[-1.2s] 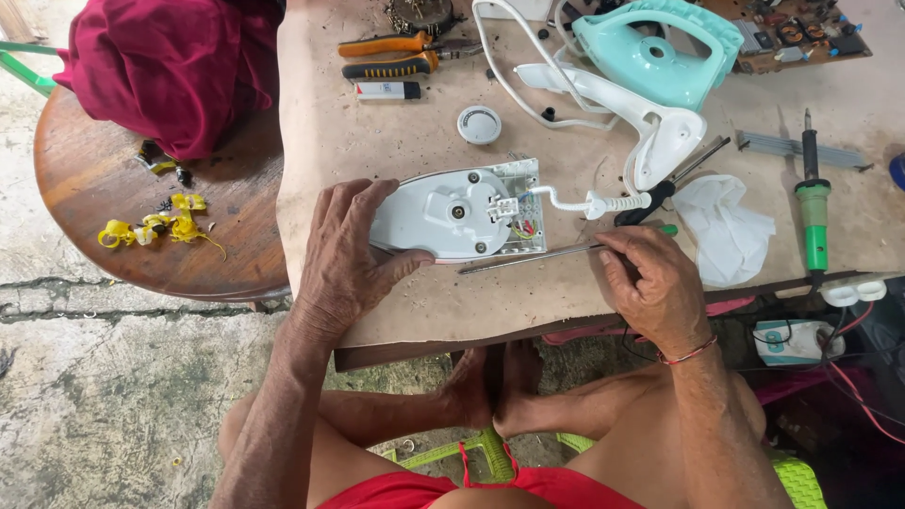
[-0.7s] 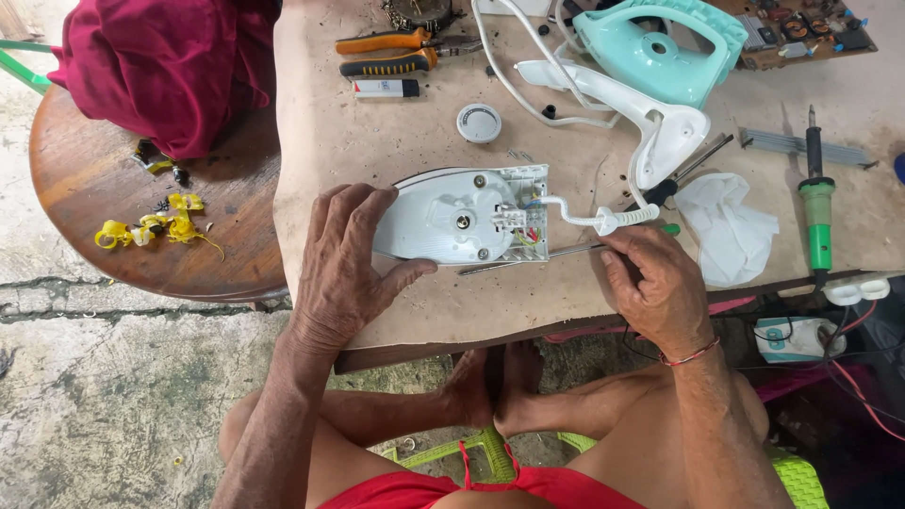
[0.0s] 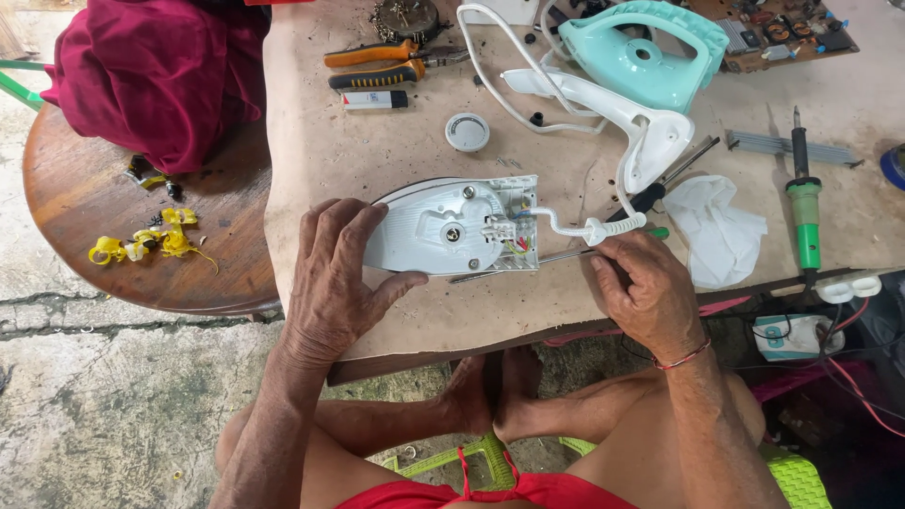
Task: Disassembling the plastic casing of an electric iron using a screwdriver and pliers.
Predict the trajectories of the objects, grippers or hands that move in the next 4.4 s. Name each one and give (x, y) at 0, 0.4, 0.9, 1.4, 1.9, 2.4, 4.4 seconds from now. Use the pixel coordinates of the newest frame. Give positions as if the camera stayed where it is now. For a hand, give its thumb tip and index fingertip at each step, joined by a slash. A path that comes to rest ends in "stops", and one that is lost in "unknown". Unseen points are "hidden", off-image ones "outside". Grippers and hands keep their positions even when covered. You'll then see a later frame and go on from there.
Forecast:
white electric iron base with cord: (450, 226) (444, 221) (445, 207) (449, 198) (454, 198) (451, 196) (446, 186)
long green-handled screwdriver: (568, 254) (572, 254) (583, 253) (617, 257) (771, 234) (686, 190) (621, 253)
left hand: (426, 276)/(382, 202) (422, 263)/(378, 177) (377, 202)/(350, 143) (526, 254)/(444, 181) (468, 266)/(447, 195) (463, 269)/(452, 239) (446, 278)/(454, 290)
right hand: (596, 255)/(595, 242) (616, 249)/(615, 234) (645, 244)/(646, 223) (659, 253)/(649, 240) (895, 207)/(876, 174) (791, 170)/(740, 154) (651, 275)/(623, 245)

